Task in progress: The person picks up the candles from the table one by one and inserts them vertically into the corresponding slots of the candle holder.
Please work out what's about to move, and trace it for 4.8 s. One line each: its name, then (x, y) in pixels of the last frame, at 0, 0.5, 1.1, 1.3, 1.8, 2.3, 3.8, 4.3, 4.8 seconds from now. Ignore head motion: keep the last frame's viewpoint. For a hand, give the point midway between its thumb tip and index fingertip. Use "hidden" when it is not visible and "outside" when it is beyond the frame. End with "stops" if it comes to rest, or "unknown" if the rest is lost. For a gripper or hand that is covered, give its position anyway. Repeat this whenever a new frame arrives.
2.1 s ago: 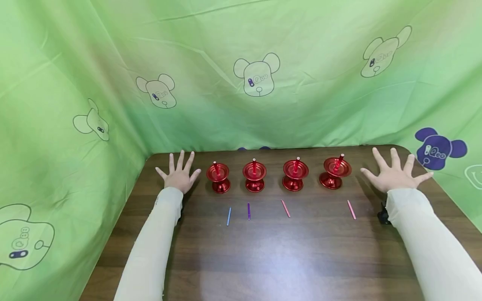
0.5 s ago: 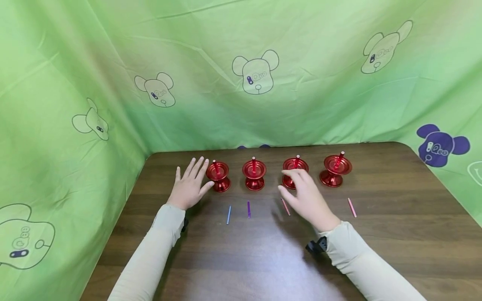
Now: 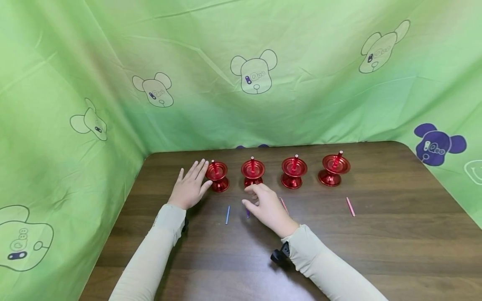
blue candle: (227, 215) (227, 215) (226, 220) (226, 221) hidden hidden (227, 188) (224, 172) (219, 158)
right hand: (257, 196) (242, 206) (238, 210) (239, 209) (240, 209) (238, 209) (237, 178) (235, 162) (230, 151)

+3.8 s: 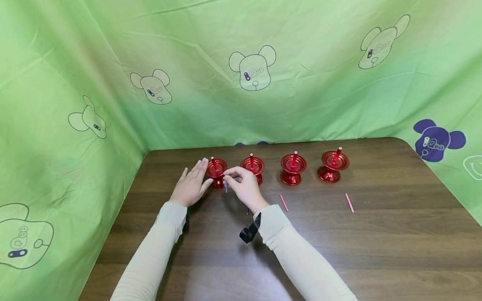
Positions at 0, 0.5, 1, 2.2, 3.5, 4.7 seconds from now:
blue candle: (226, 185) (223, 169) (218, 155) (212, 153) stops
right hand: (237, 175) (234, 159) (229, 148) (221, 147) (221, 149) (247, 148)

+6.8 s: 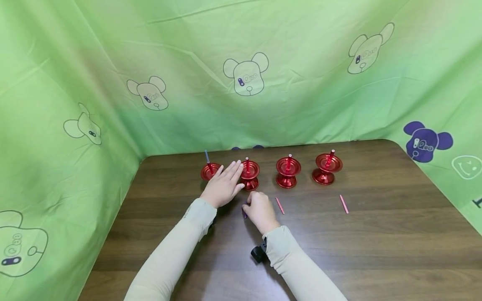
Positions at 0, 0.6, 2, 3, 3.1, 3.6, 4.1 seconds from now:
purple candle: (244, 212) (250, 202) (259, 194) (259, 177) (260, 175) (257, 164) (254, 156)
right hand: (258, 206) (263, 206) (269, 189) (271, 171) (271, 169) (269, 159) (267, 151)

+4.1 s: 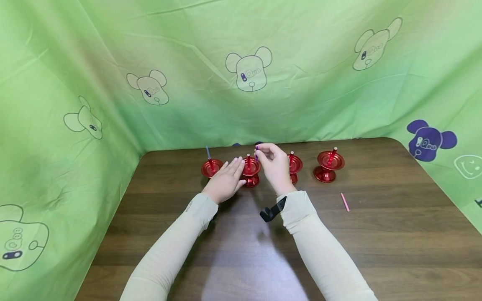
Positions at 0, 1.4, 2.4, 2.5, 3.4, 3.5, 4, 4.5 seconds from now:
right hand: (269, 148) (260, 143) (260, 147) (259, 147) (260, 148) (260, 148) (274, 147) (298, 159)

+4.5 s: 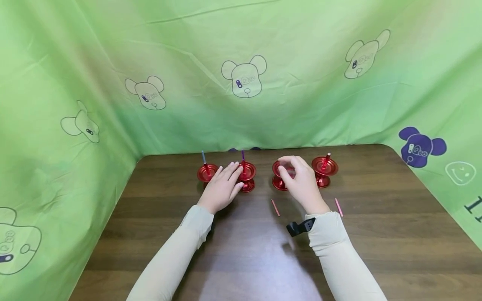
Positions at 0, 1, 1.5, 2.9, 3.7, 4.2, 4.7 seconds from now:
coral pink candle: (276, 207) (276, 207) (275, 206) (270, 197) (272, 183) (277, 171) (281, 157)
left hand: (256, 175) (283, 199) (287, 201) (284, 194) (286, 175) (288, 163) (292, 149)
right hand: (292, 163) (303, 177) stops

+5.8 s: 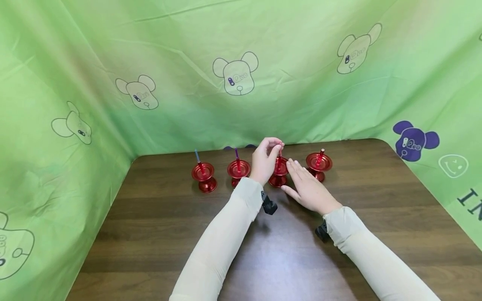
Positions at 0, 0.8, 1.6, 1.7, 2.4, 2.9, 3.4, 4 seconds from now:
left hand: (294, 143) (296, 146) (292, 147) (291, 148) (292, 158) (316, 167) (328, 173) (329, 180)

